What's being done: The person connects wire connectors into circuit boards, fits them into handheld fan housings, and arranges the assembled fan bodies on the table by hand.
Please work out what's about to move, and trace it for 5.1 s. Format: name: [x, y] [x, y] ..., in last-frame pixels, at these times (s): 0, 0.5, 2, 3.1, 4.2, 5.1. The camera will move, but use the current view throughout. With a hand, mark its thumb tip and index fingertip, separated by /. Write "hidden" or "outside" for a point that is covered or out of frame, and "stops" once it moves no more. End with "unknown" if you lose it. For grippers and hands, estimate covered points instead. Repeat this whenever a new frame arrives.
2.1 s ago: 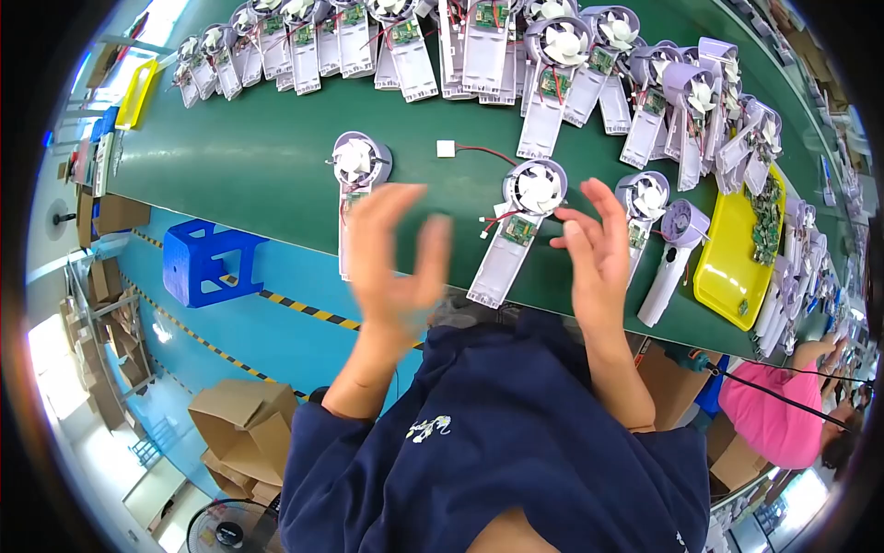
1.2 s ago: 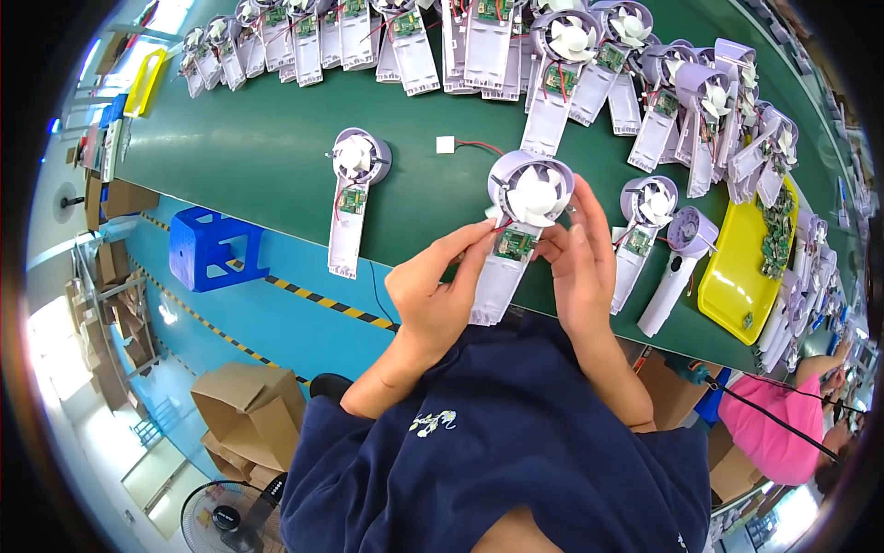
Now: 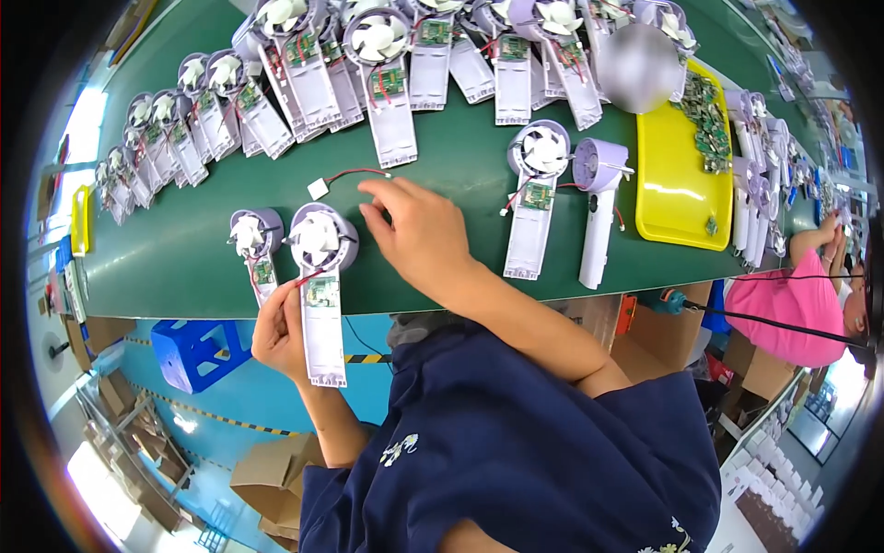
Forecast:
lilac fan housing with circuit board: [322, 288] [314, 279] [331, 232] stops
lilac fan housing with circuit board: [535, 196] [535, 196] [535, 196] [508, 180] [497, 246] [487, 249]
red wire with white square module: [336, 178] [331, 178] [537, 242] [493, 238] hidden hidden
left hand: [286, 287]/[286, 276] [282, 276]/[280, 266] [466, 237]/[439, 185] [472, 172]/[464, 182] [452, 241]/[455, 233] [455, 245]/[454, 241]
right hand: [366, 211]/[366, 173] [352, 193]/[367, 161] [540, 248]/[527, 238] [501, 246]/[490, 236] [534, 218]/[520, 193] [534, 232]/[545, 189]

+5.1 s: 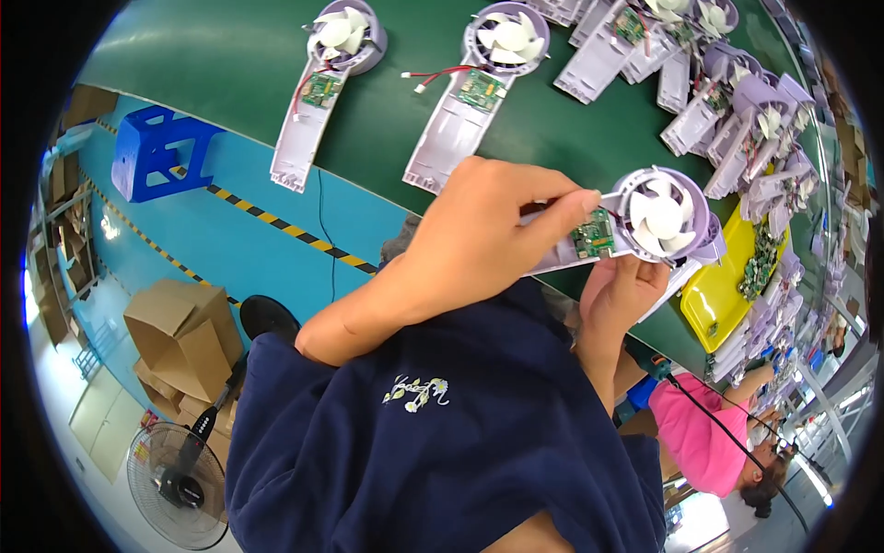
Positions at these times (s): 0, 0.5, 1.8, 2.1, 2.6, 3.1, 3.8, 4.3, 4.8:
lilac fan housing with circuit board: [599, 232] [562, 235] [604, 278] [597, 273] [573, 253] [575, 229] [528, 188] [528, 152] [572, 161]
left hand: [585, 208]/[572, 201] [548, 200]/[544, 205] [589, 250]/[581, 240] [581, 244]/[575, 232] [564, 232]/[559, 219] [554, 218]/[566, 188] [512, 168]/[514, 163] [475, 131]/[471, 120] [532, 138]/[527, 128]
right hand: [621, 241]/[650, 213] [587, 246]/[599, 215] [618, 257]/[603, 235] [614, 268]/[623, 228] [574, 247]/[600, 213] [580, 251]/[585, 203] [527, 200]/[542, 164] [540, 152]/[577, 124] [612, 249]/[648, 217]

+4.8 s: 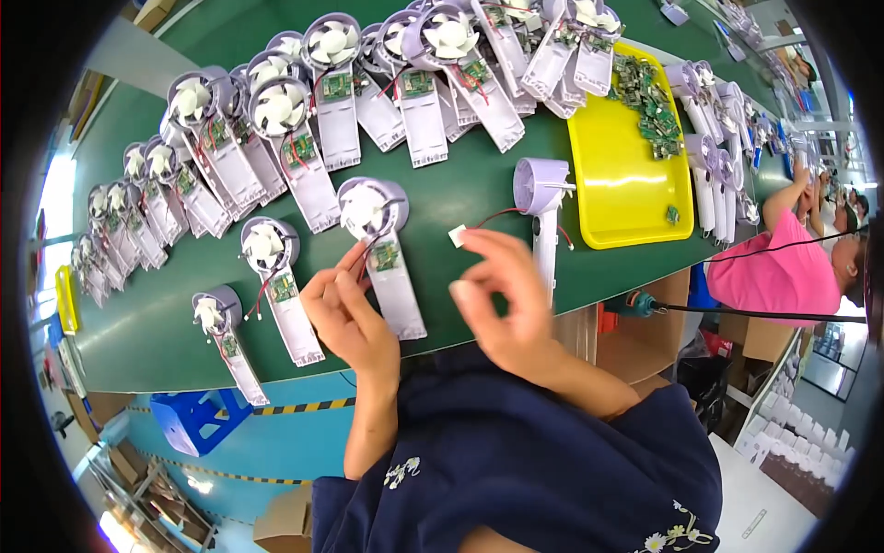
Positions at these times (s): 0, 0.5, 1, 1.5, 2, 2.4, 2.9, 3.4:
lilac fan housing with circuit board: [384, 254] [408, 248] stops
lilac fan housing with circuit board: [546, 221] [546, 221] [521, 237] [531, 236] [517, 246] [522, 233] [514, 214] [505, 226]
left hand: [342, 273]/[338, 266] [504, 259]/[490, 211] [479, 236]/[479, 229] [484, 237]/[489, 222] [475, 241]/[470, 210] [485, 222]/[463, 175] [486, 232]/[472, 192] [480, 246]/[481, 222]
right hand: [465, 284]/[469, 232] [542, 243]/[566, 207] [506, 267]/[538, 224] [518, 273]/[540, 228] [521, 245]/[520, 236] [511, 220]/[514, 210] [502, 219]/[503, 206] [490, 250]/[492, 233]

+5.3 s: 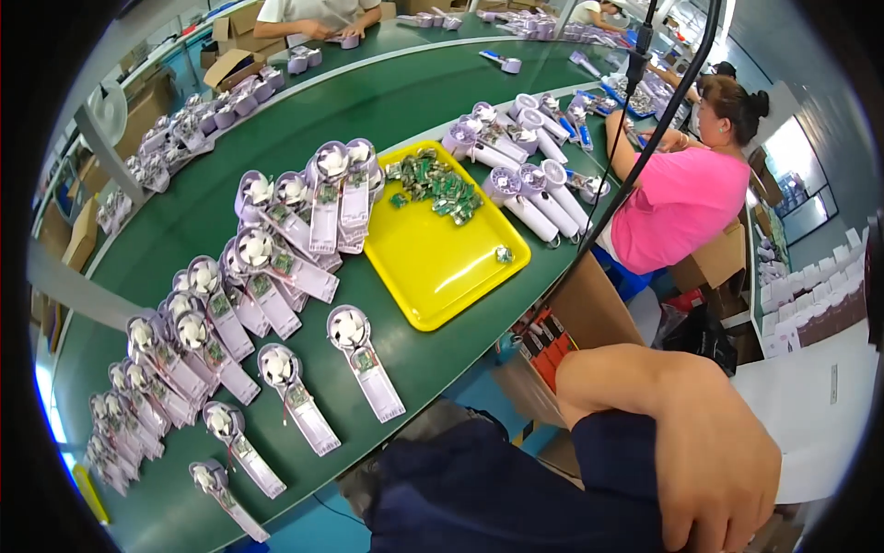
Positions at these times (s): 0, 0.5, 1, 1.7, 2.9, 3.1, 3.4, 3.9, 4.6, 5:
lilac fan housing with circuit board: [363, 359] [363, 359] [363, 359] [375, 362] [375, 365] [382, 364] [388, 358] [389, 344] stops
right hand: [732, 527]/[717, 521] [409, 515]/[379, 509] [420, 376]/[406, 359] [407, 369]/[396, 363] [396, 359]/[393, 352] [400, 355]/[398, 348] [410, 357]/[411, 352] [415, 358]/[417, 353] [414, 361]/[409, 355] [412, 360]/[399, 356]

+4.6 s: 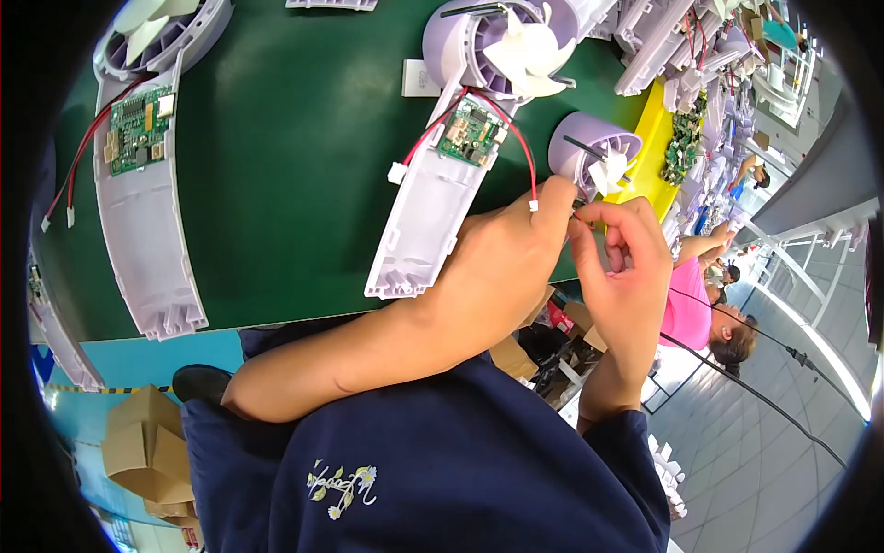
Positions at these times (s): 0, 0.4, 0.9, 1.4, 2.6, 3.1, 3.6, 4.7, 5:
left hand: [552, 229]/[561, 200] [548, 227]/[555, 199] [555, 226]/[560, 202] [546, 219]/[556, 182] [559, 226]/[568, 208] [554, 227]/[562, 210] [546, 225]/[552, 177] [573, 243]/[584, 213] [576, 235]/[584, 195]
right hand: [575, 230]/[585, 223] [577, 227]/[586, 217] [576, 228]/[583, 216] [582, 221]/[583, 203] [576, 218]/[581, 203] [569, 220]/[579, 210] [597, 207]/[602, 198] [601, 221]/[607, 216] [603, 224]/[610, 219]

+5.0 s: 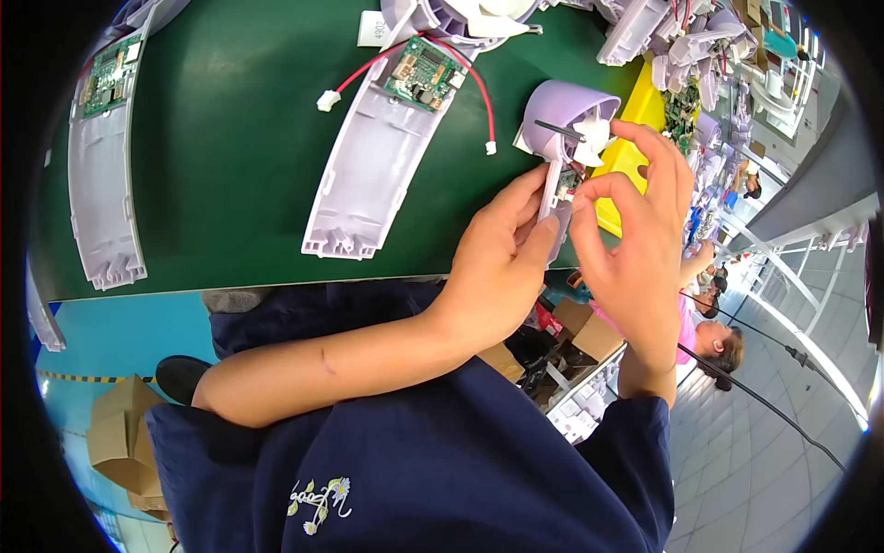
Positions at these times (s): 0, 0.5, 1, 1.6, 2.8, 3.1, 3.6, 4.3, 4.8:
lilac fan housing with circuit board: [562, 177] [568, 177] [571, 178] [565, 182] [571, 174] [574, 174] [557, 193] [563, 143] [563, 141]
left hand: [559, 216]/[569, 176] [564, 204]/[569, 180] [569, 204]/[569, 186] [559, 213]/[566, 176] [573, 207]/[574, 190] [580, 195]/[573, 198] [552, 243]/[529, 181] [573, 185]/[545, 115] [569, 170]/[541, 93]
right hand: [589, 205]/[596, 199] [584, 208]/[595, 202] [590, 210]/[598, 201] [598, 208]/[599, 193] [608, 202]/[608, 193] [610, 204]/[613, 196] [590, 209]/[588, 191] [595, 171]/[590, 154] [609, 158]/[611, 152]

